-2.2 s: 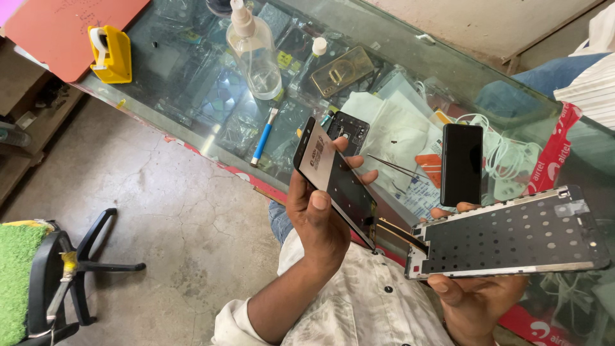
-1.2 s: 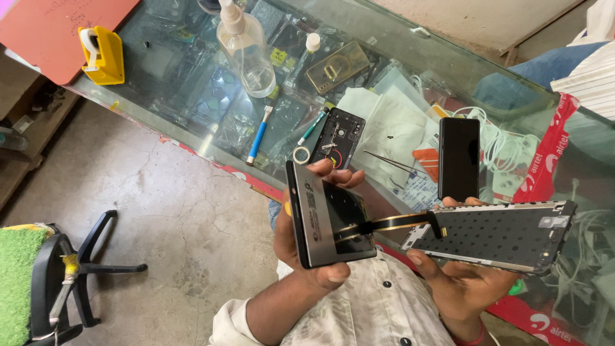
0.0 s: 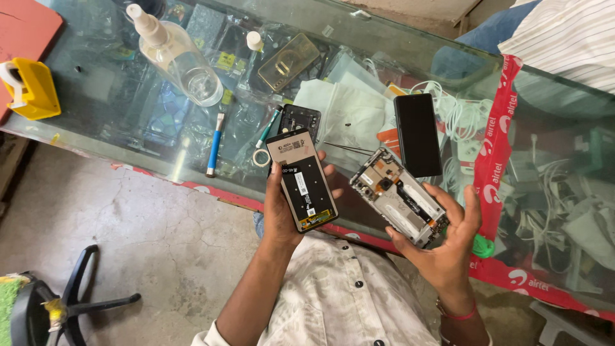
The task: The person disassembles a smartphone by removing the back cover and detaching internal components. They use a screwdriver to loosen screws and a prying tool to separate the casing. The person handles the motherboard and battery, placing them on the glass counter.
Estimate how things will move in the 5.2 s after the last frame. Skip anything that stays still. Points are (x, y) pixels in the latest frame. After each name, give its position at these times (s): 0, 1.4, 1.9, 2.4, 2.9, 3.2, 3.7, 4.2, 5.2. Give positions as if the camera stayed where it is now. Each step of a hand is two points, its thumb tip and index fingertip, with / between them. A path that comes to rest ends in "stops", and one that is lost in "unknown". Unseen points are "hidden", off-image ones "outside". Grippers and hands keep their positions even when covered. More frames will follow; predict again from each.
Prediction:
phone display panel: (302, 181) (142, 80) (141, 75) stops
phone frame with motherboard: (400, 200) (342, 194) (340, 191) (236, 153) (182, 162) (177, 164) (184, 162) (193, 157) (210, 156)
left hand: (276, 164)/(307, 146) (145, 75)/(116, 58) (141, 108)/(133, 99) (232, 170)/(235, 141) (183, 180)/(182, 157) (176, 179)/(176, 160) (184, 178)/(185, 160) (193, 171)/(193, 152) (209, 172)/(211, 152)
right hand: (393, 231)/(470, 187) (339, 220)/(380, 175) (333, 217)/(387, 170) (250, 194)/(295, 135) (321, 169)/(327, 157) (295, 147)/(302, 138) (282, 147)/(293, 144) (292, 148)/(302, 139) (296, 143)/(298, 134)

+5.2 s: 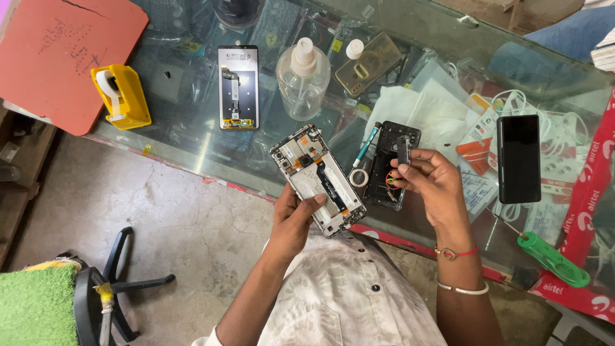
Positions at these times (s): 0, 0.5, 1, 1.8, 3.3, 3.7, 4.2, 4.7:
phone frame with motherboard: (318, 180) (320, 180) (321, 180) (316, 178) (323, 176) (330, 174) (334, 168) (335, 163)
small black speaker module: (404, 154) (406, 175) (413, 174) (411, 186) (414, 177) (412, 177) (426, 187) (418, 189)
left hand: (320, 198)/(317, 175) (322, 198)/(319, 175) (322, 197)/(319, 173) (318, 196)/(315, 173) (325, 194)/(323, 170) (331, 192)/(328, 169) (335, 188)/(332, 161) (336, 185)/(332, 158)
right hand: (406, 167)/(408, 158) (406, 183)/(409, 177) (411, 179)/(421, 176) (409, 163)/(403, 179) (426, 165)/(415, 155) (432, 171)/(420, 147) (431, 191)/(432, 177) (428, 210)/(431, 198)

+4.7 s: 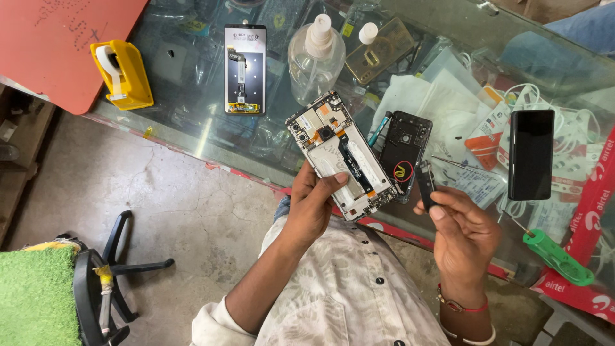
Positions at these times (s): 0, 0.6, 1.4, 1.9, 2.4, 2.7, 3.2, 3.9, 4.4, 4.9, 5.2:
phone frame with motherboard: (341, 156) (339, 157) (345, 161) (340, 159) (316, 137) (313, 151) (309, 153) (322, 157) (387, 213) (386, 221) (374, 212)
small black speaker module: (426, 186) (447, 185) (424, 221) (446, 211) (396, 174) (396, 174) (402, 186) (412, 191) hidden hidden hidden
left hand: (342, 178)/(338, 150) (339, 179)/(336, 152) (345, 182)/(340, 157) (345, 181)/(338, 156) (323, 159)/(314, 139) (319, 169)/(310, 147) (314, 172)/(309, 151) (326, 177)/(322, 156) (370, 229)/(386, 206) (367, 234)/(385, 216) (357, 225)/(374, 208)
right hand: (435, 208)/(439, 196) (446, 202)/(458, 180) (441, 222)/(445, 199) (421, 232)/(446, 207) (434, 206)/(445, 196) (415, 194)/(420, 174) (419, 191)/(419, 184) (429, 192)/(437, 191) (404, 217)/(403, 201) (403, 229)/(401, 216) (407, 199)/(402, 189)

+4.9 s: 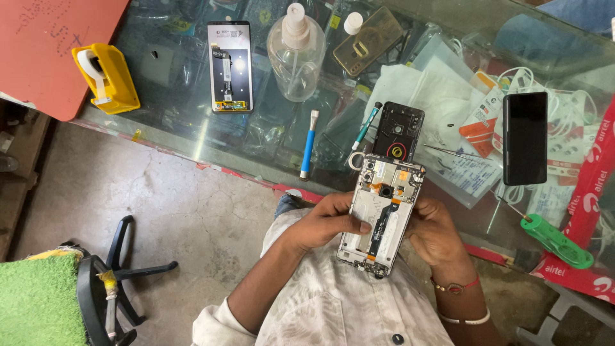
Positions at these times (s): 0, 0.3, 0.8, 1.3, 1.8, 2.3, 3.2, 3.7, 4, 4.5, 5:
phone frame with motherboard: (381, 215) (369, 207) (364, 196) (347, 160) (355, 157) (359, 158) (361, 161) (360, 159) (361, 161) (357, 161) (359, 166)
small black speaker module: hidden hidden hidden (442, 186) (402, 213) (395, 214) (391, 214) (391, 211) (392, 213) (386, 213) (379, 226)
left hand: (363, 229)/(380, 210) (352, 221)/(369, 203) (353, 210)/(367, 189) (346, 182)/(347, 153) (358, 184)/(356, 154) (362, 186)/(361, 156) (374, 217)/(358, 152) (351, 198)/(356, 150) (347, 197)/(354, 151) (344, 199)/(350, 152) (355, 219)/(356, 157)
right hand: (401, 222)/(397, 209) (402, 192)/(397, 182) (394, 202)/(391, 177) (426, 202)/(453, 163) (406, 225)/(430, 191) (396, 228)/(421, 195) (397, 231)/(427, 199) (425, 246)/(422, 222) (393, 259)/(381, 239) (403, 250)/(398, 221) (395, 247)/(415, 203)

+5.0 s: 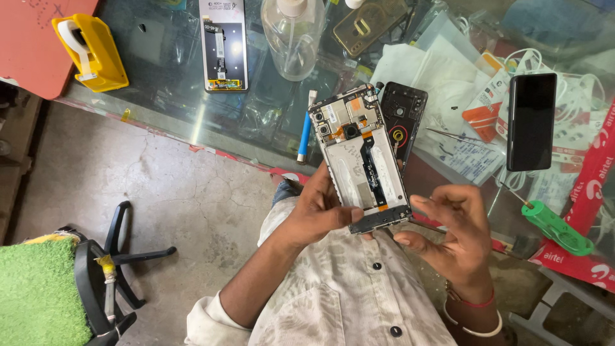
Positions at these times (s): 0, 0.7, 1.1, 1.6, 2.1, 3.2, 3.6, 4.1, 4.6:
small black speaker module: (381, 220) (376, 229) (385, 246) (386, 248) (384, 247) (391, 251) (422, 232) (436, 203) (435, 203)
left hand: (355, 213)/(358, 148) (354, 225)/(377, 153) (346, 215)/(371, 147) (354, 218)/(372, 149) (346, 218)/(374, 152) (344, 215)/(369, 149) (341, 218)/(375, 149) (344, 236)/(378, 144) (357, 247)/(379, 147)
right hand: (397, 242)/(419, 197) (392, 249)/(397, 214) (400, 264)/(407, 231) (401, 266)/(410, 233) (400, 265)/(408, 232) (406, 267)/(415, 234) (431, 247)/(445, 220) (436, 212)/(447, 192) (430, 210)/(438, 190)

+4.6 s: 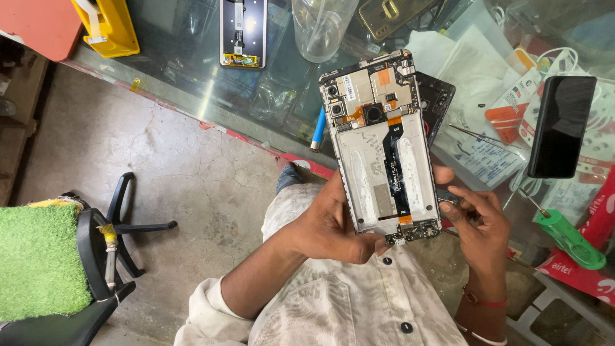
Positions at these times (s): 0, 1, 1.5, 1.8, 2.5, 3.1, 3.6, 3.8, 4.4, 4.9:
phone frame with motherboard: (381, 147) (370, 142) (371, 145) (379, 150) (396, 160) stops
small black speaker module: (450, 201) (448, 251) (441, 253) (434, 248) (398, 247) (407, 240) (405, 242) (405, 280) (415, 284) (420, 270)
left hand: (372, 245)/(406, 139) (367, 230)/(401, 142) (364, 231)/(397, 138) (369, 236)/(400, 137) (369, 223)/(415, 149) (370, 223)/(416, 149) (369, 228)/(417, 147) (367, 227)/(417, 145) (379, 238)/(417, 141) (384, 246)/(418, 153)
right hand: (443, 208)/(454, 188) (461, 268)/(482, 232) (455, 268)/(476, 234) (446, 262)/(468, 230) (414, 263)/(431, 225) (421, 259)/(441, 222) (420, 259)/(439, 221) (423, 294)/(434, 260) (431, 300)/(443, 264) (435, 287)/(450, 250)

